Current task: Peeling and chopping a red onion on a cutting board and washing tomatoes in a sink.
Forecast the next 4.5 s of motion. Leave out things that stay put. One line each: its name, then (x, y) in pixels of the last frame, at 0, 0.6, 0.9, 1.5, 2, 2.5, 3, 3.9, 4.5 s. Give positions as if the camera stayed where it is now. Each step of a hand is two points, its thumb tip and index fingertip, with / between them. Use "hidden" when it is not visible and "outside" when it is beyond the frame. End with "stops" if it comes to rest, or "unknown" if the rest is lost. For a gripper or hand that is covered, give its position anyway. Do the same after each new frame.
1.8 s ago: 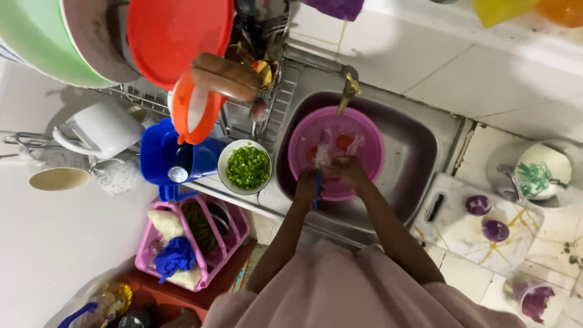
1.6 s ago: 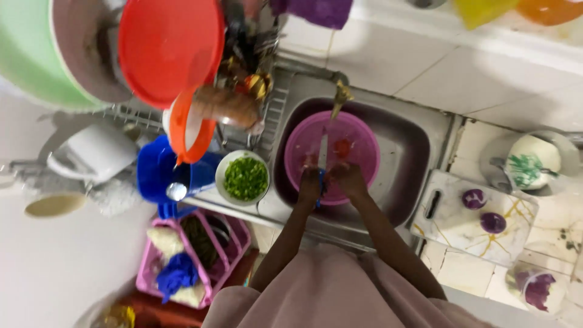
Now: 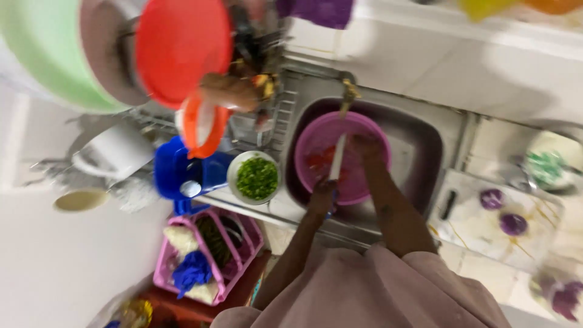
blue-handled knife: (335, 171) (338, 158) (352, 154) (381, 170) (369, 166) (401, 174) (415, 179) (538, 259) (538, 239)
peeled red onion: (513, 224) (513, 224) (513, 224) (513, 224) (513, 224) (513, 224) (513, 224) (543, 233) (550, 234)
red tomato: (353, 146) (353, 146) (353, 146) (353, 146) (353, 146) (343, 141) (332, 146) stops
red tomato: hidden hidden hidden (350, 173) (357, 175) (364, 177) (377, 170) (379, 179) (379, 179)
left hand: (338, 181)/(334, 175) (339, 154)/(338, 162) (351, 154)/(346, 152) (351, 157)/(351, 154) (376, 171)/(366, 172) (351, 134)/(340, 134) (377, 173)/(376, 160) (537, 237)/(542, 229) (548, 239)/(546, 233)
right hand: (377, 132)/(372, 136) (344, 166)/(346, 166) (357, 173)/(356, 170) (387, 193)/(382, 191) (379, 191)/(374, 187) (406, 211)/(403, 205) (414, 215)/(415, 216) (530, 272)/(523, 268) (528, 255)/(520, 260)

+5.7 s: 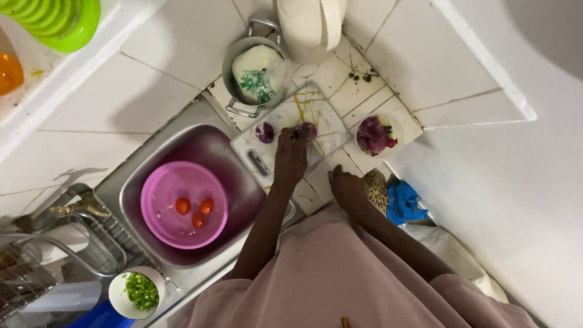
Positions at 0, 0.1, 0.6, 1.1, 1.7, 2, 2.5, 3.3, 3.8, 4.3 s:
blue-handled knife: (319, 149) (320, 148) (314, 128) (308, 123) (314, 144) (318, 143) (315, 121) (296, 152) (290, 151) (281, 143)
peeled red onion: (307, 131) (307, 132) (296, 141) (291, 146) (291, 146) (291, 146) (293, 125) (294, 134) stops
red onion half: hidden hidden (310, 129) (307, 130) (311, 140) (311, 140) (314, 126) (321, 122) stops
peeled red onion: (264, 132) (264, 132) (264, 132) (234, 134) (235, 156) (258, 167) (287, 131) (279, 150) stops
left hand: (308, 142)/(310, 130) (307, 140)/(309, 127) (302, 149)/(297, 129) (259, 136)/(233, 131) (251, 157)/(236, 151) (271, 166)/(259, 156) (300, 129)/(287, 119) (285, 154)/(277, 143) (284, 156)/(280, 147) (283, 151)/(279, 147)
right hand: (329, 174)/(341, 172) (329, 173)/(342, 171) (316, 148)/(320, 131) (309, 137)/(308, 131) (312, 159)/(315, 158) (317, 157)/(320, 147) (318, 137)/(324, 124) (310, 177)/(314, 175) (305, 178)/(310, 174) (292, 162)/(302, 162)

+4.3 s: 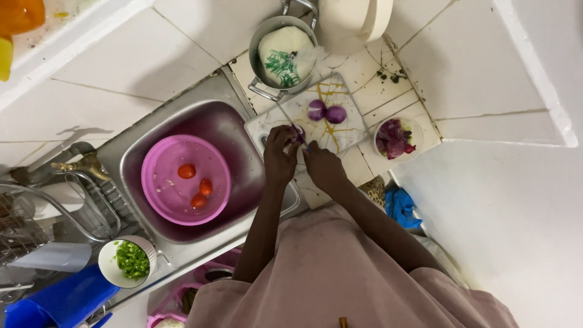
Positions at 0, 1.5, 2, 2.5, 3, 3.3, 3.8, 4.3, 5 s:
blue-handled knife: (295, 130) (341, 168) (350, 167) (401, 164) (390, 111) (379, 110) (328, 156) (359, 140) (336, 155)
marble-pattern cutting board: (305, 126) (305, 126) (305, 126) (305, 126) (321, 126) (318, 147) (340, 154) stops
clear tub of onion peels: (395, 138) (395, 138) (395, 138) (405, 142) (390, 89) (377, 66) stops
peeled red onion: (316, 110) (316, 110) (316, 110) (316, 110) (316, 110) (316, 110) (349, 156) (356, 140) (350, 130)
peeled red onion: (297, 135) (315, 131) (320, 137) (311, 151) (311, 151) (311, 151) hidden hidden (317, 151)
red onion half: hidden hidden hidden (334, 151) (334, 151) (334, 151) (338, 180) (346, 173) (357, 174)
left hand: (297, 139)/(295, 134) (310, 136)/(316, 116) (318, 132)/(315, 126) (311, 150)/(284, 131) (277, 154)/(259, 141) (276, 167)/(256, 152) (327, 183)/(328, 164) (339, 168)/(328, 147) (324, 157)/(309, 141)
right hand: (304, 152)/(313, 153) (352, 191)/(362, 188) (355, 189)/(360, 191) (389, 167)/(400, 162) (386, 112)/(387, 111) (372, 117)/(377, 109) (337, 164)/(340, 145) (349, 148)/(359, 135) (333, 165)/(338, 148)

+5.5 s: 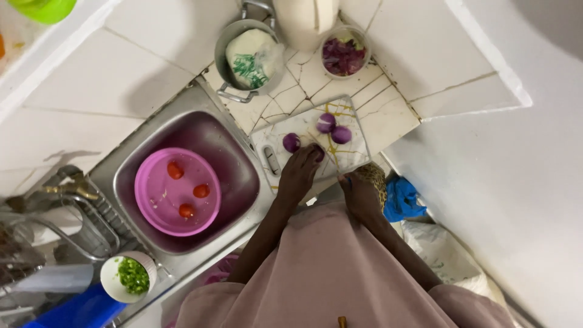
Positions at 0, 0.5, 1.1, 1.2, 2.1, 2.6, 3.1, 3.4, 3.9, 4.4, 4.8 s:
blue-handled knife: (326, 155) (333, 151) (325, 157) (325, 152) (316, 141) (313, 147) (316, 158) (312, 145) (314, 152) (314, 150) (311, 155)
left hand: (318, 162)/(319, 151) (322, 162)/(324, 157) (319, 164)/(320, 156) (318, 164)/(319, 157) (315, 160)/(313, 152) (314, 159)/(311, 153) (313, 156)/(310, 150) (310, 153)/(309, 149) stops
right hand: (339, 174)/(343, 179) (335, 169)/(339, 193) (328, 169)/(331, 195) (322, 162)/(328, 184) (318, 158)/(324, 182) (315, 162)/(321, 185) (314, 171)/(320, 194) (311, 157)/(317, 180) (312, 165)/(317, 187) stops

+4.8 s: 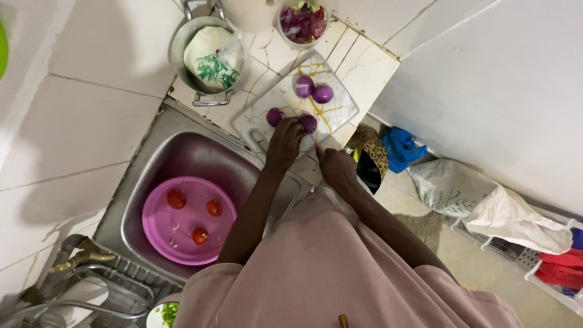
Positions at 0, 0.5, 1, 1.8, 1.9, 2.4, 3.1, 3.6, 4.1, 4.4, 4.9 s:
blue-handled knife: (310, 135) (300, 119) (328, 126) (307, 136) (307, 134) (309, 131) (306, 126) (300, 122) (342, 130) (328, 144) (319, 145)
red onion half: (307, 123) (308, 122) (306, 125) (305, 122) (306, 122) (318, 114) stops
left hand: (306, 130)/(304, 127) (306, 130)/(303, 126) (292, 126)/(281, 112) (300, 129)/(299, 125) (300, 129)/(299, 125) (300, 127)/(300, 124) (302, 128)/(301, 126) (300, 130)/(301, 127) (309, 126)/(297, 118) (301, 127)/(295, 119) (299, 128)/(295, 119)
right hand: (313, 147)/(326, 165) (308, 137)/(322, 158) (340, 144)/(341, 173) (314, 150)/(326, 169) (314, 149)/(326, 169) (313, 143)/(325, 164) (316, 145)/(328, 168) (311, 140)/(326, 164) (351, 148)/(357, 176) (343, 163)/(349, 181) (336, 168)/(340, 181)

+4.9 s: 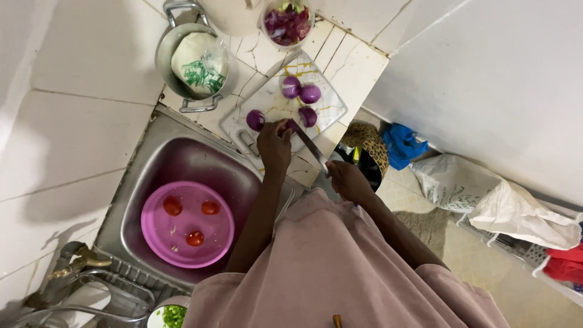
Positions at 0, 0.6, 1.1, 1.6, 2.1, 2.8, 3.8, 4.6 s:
blue-handled knife: (311, 147) (336, 156) (326, 146) (333, 153) (314, 130) (311, 134) (311, 134) (306, 131)
red onion half: (307, 117) (309, 116) (302, 119) (289, 121) (289, 120) (289, 121) stops
left hand: (291, 130)/(287, 121) (303, 123)/(297, 115) (311, 127)/(295, 114) (293, 131)/(285, 114) (294, 127)/(293, 124) (297, 127)/(294, 122) (296, 129)/(290, 124) (295, 128)/(288, 125)
right hand: (328, 169)/(333, 182) (350, 181)/(361, 186) (333, 173)/(345, 182) (343, 168)/(346, 170) (323, 144)/(330, 155) (320, 144)/(337, 164) (320, 142)/(334, 164) (318, 143)/(332, 165)

